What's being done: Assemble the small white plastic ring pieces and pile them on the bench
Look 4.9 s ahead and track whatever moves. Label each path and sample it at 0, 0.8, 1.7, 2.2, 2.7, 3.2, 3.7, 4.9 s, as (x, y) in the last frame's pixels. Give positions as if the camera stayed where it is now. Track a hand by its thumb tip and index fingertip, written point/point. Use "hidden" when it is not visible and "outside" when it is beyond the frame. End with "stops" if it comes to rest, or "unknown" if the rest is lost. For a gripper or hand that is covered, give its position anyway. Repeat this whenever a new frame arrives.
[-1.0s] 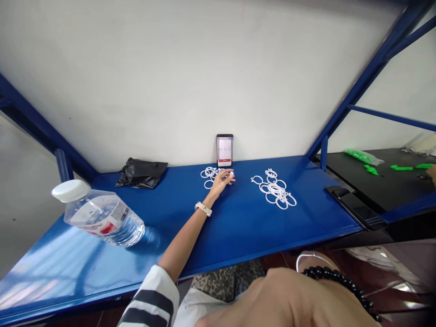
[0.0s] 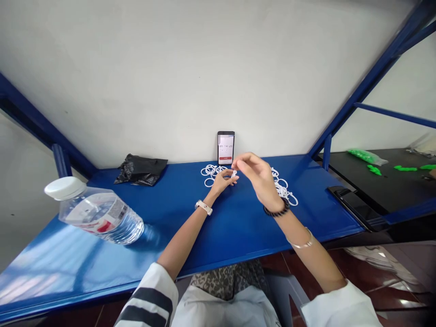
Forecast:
right hand: (241, 164)/(236, 169) (239, 173)/(236, 172) (240, 173)/(237, 170) (240, 173)/(236, 172) (242, 172)/(239, 171) (240, 173)/(239, 175) (241, 172)/(240, 173) (240, 177)/(242, 170)

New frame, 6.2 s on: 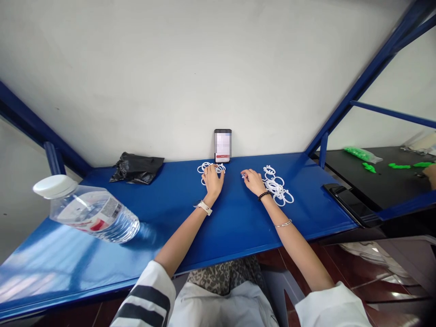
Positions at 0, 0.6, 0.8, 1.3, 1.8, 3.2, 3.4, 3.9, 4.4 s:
white plastic ring: (244, 175) (235, 176) (235, 175) (243, 173) (247, 173) (237, 174) (237, 173) (240, 174) (236, 172)
left hand: (223, 170)/(220, 167) (230, 173)/(231, 171) (233, 175)/(234, 173) (227, 175)/(227, 171) (226, 173)/(231, 171) (236, 173)/(233, 181) (236, 172)/(231, 181) (238, 173)/(232, 181) (233, 170)/(233, 172)
right hand: (246, 177)/(240, 174) (235, 174)/(232, 170) (236, 174)/(233, 170) (240, 172)/(238, 169) (246, 175)/(243, 171) (238, 173)/(235, 181) (237, 173)/(236, 180) (238, 170)/(237, 178) (238, 169)/(237, 173)

